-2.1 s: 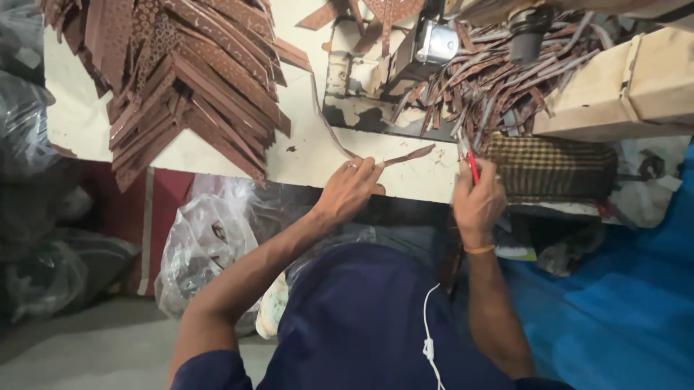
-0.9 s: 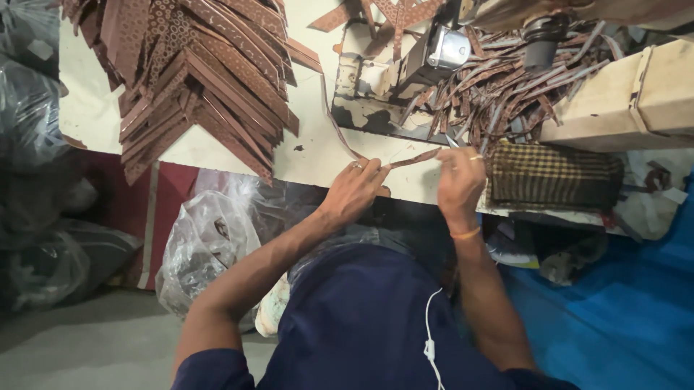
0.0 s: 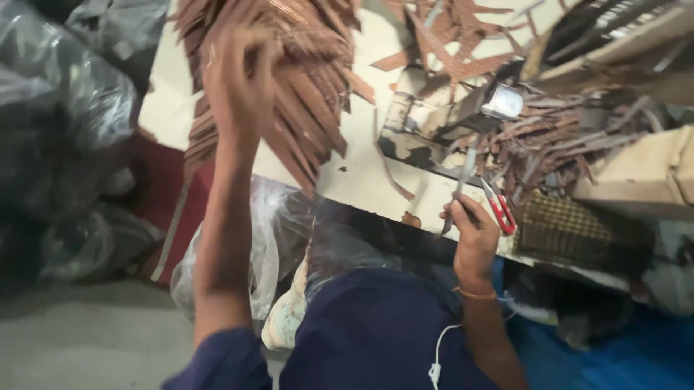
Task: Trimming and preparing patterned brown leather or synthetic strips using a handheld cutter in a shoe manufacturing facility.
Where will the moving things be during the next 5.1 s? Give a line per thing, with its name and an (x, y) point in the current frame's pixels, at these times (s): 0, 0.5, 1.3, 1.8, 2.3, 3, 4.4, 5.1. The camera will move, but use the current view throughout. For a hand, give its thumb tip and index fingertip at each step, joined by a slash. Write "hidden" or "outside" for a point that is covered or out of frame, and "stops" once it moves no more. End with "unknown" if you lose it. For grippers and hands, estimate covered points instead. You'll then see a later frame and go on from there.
thin brown leather strip: (460, 190) (447, 181) (445, 196) (458, 211) (460, 214) (461, 212) (470, 149) (472, 131)
wide V-shaped brown patterned strap: (293, 46) (463, 219) (457, 204) (463, 239) (460, 244) (460, 244) (493, 128) (497, 102)
left hand: (270, 44)/(266, 38) (437, 204)/(442, 192) (439, 194)/(440, 183) (449, 231)/(454, 216) (442, 238)/(449, 218) (443, 231)/(440, 225) (484, 114)/(474, 99) (478, 106)/(473, 78)
right hand: (458, 207)/(456, 197) (449, 215)/(445, 196) (456, 246)/(450, 226) (463, 214)/(462, 204) (461, 218)/(465, 213) (465, 203)/(485, 192) (488, 143)/(501, 105) (494, 127)/(513, 95)

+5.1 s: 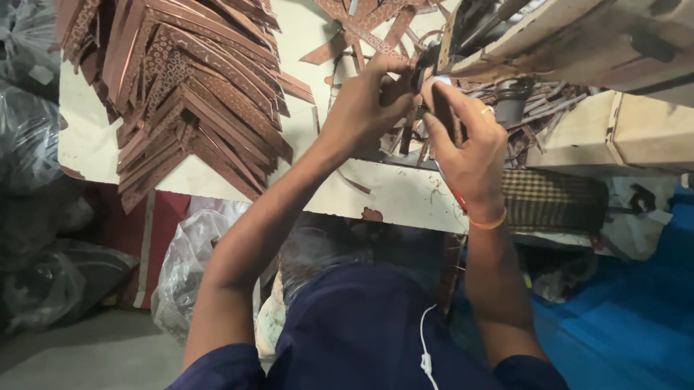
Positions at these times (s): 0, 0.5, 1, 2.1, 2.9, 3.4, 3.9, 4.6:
red thread snips: (458, 197) (455, 192) (453, 188) (406, 154) (390, 188) (394, 183) stops
wide V-shaped brown patterned strap: (428, 92) (430, 93) (422, 98) (422, 98) (404, 84) (402, 66) (403, 38) (383, 70)
left hand: (412, 98)/(403, 70) (413, 98)/(409, 67) (388, 121)/(369, 87) (338, 115)/(320, 78) (402, 120)/(403, 87) (397, 111)/(399, 85) (394, 37)/(393, 55) (408, 203)/(397, 171)
right hand: (428, 120)/(438, 86) (430, 121)/(441, 86) (448, 205)/(466, 189) (416, 158)/(405, 172) (394, 181)/(398, 172) (658, 189)/(656, 179) (689, 225)/outside (427, 176)/(428, 169)

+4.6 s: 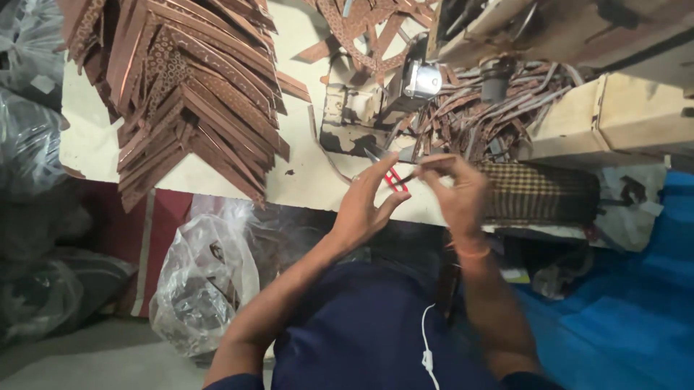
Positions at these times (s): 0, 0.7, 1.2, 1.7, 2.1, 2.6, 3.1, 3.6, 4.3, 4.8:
red thread snips: (390, 173) (436, 188) (409, 191) (392, 201) (410, 197) (405, 200) (413, 203) (404, 203) (429, 196) (452, 196)
thin brown leather strip: (410, 177) (388, 183) (387, 182) stops
left hand: (404, 192)/(392, 160) (383, 184)/(378, 178) (376, 207)/(379, 187) (373, 205)/(374, 186) (378, 208)/(371, 192) (373, 192)/(365, 188) (376, 200)/(367, 188) (375, 209)/(376, 188) stops
right hand: (422, 167)/(424, 159) (438, 190)/(442, 190) (410, 203)/(415, 202) (399, 207)/(405, 208) (408, 205)/(411, 207) (408, 206)/(411, 209) (412, 207)/(416, 208) (404, 211)/(409, 212) (425, 203)/(421, 207) (441, 198)/(443, 203)

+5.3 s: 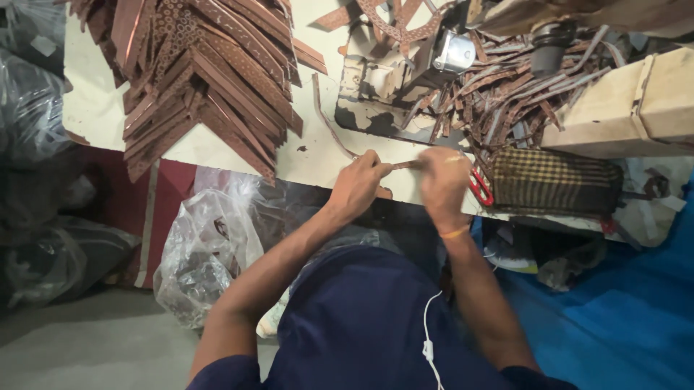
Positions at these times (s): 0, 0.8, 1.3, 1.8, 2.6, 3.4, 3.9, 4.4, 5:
thin brown leather strip: (396, 166) (395, 167) (393, 167) (393, 167) (435, 155) (402, 160) (408, 152) (410, 162) (426, 178)
wide V-shaped brown patterned strap: hidden hidden hidden hidden (195, 27) (360, 171) (429, 187) (420, 174) (433, 211)
left hand: (387, 192)/(392, 168) (385, 191)/(392, 166) (385, 193)/(389, 167) (381, 188)/(388, 167) (230, 52)/(213, 36) (353, 142)/(357, 133) (400, 169)/(406, 163) (402, 167)/(408, 162) (415, 203)/(415, 189)
right hand: (421, 167)/(419, 160) (409, 174)/(405, 167) (408, 173)/(403, 166) (405, 172)/(402, 165) (422, 167)/(415, 157) (403, 178)/(399, 167) (408, 185)/(405, 166) (419, 195)/(418, 185) (426, 183)/(425, 172)

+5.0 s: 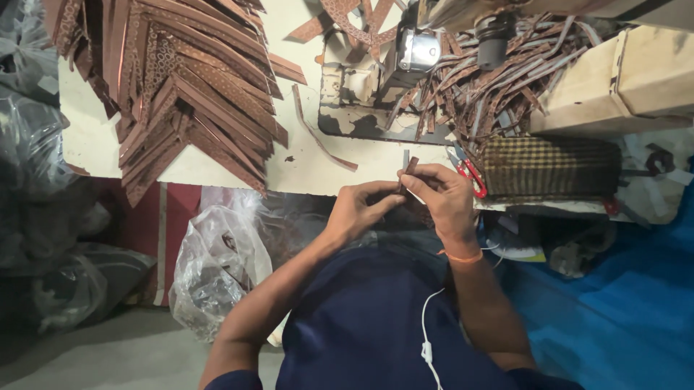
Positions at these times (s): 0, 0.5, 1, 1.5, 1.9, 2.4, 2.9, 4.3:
thin brown leather strip: (408, 175) (407, 176) (406, 170) (397, 149) (404, 119) (388, 84) (392, 91) (370, 76)
wide V-shaped brown patterned strap: (419, 208) (416, 208) (415, 206) (401, 179) (412, 105) (402, 64) (402, 45) (394, 59)
left hand: (399, 201)/(400, 187) (401, 199)/(394, 194) (400, 200)/(392, 193) (392, 180)/(384, 173) (405, 106)/(393, 91) (397, 63)/(387, 56) (398, 62)/(386, 31) (339, 98)/(342, 96)
right hand: (407, 180)/(406, 170) (406, 175)/(422, 163) (407, 168)/(425, 159) (401, 183)/(415, 160) (410, 134)/(418, 94) (394, 79)/(405, 47) (408, 71)/(422, 37) (382, 105)/(370, 118)

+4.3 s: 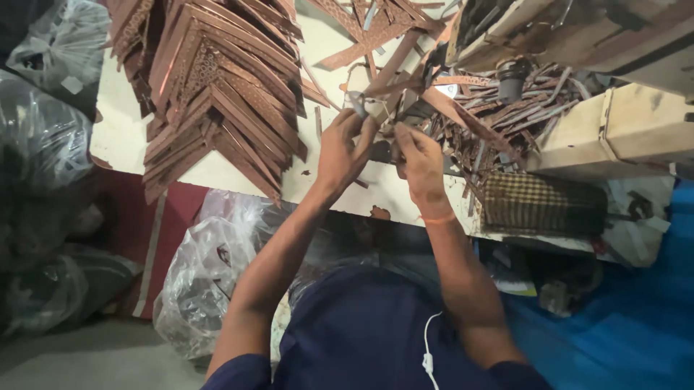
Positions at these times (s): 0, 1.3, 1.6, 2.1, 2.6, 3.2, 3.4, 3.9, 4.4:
red thread snips: (479, 201) (479, 201) (479, 201) (479, 201) (479, 201) (443, 181) (389, 196) (376, 210) (383, 212)
wide V-shaped brown patterned strap: (432, 95) (413, 56) (419, 52) (398, 29) (389, 85) stops
thin curved leather strip: (321, 141) (321, 141) (321, 141) (321, 141) (322, 151) (363, 186) stops
left hand: (369, 122)/(371, 121) (418, 108)/(419, 77) (404, 86)/(414, 79) (390, 27)/(390, 46) (332, 165)/(344, 155) (353, 201)/(366, 183) (355, 200)/(364, 185) (351, 204)/(361, 185) (349, 203)/(359, 187)
right hand: (405, 133)/(391, 143) (472, 137)/(481, 109) (618, 161)/(642, 147) (509, 178)/(524, 161) (362, 186)/(358, 173) (428, 181)/(433, 178) (392, 201)/(396, 197) (387, 208)/(393, 209) (384, 206)/(390, 206)

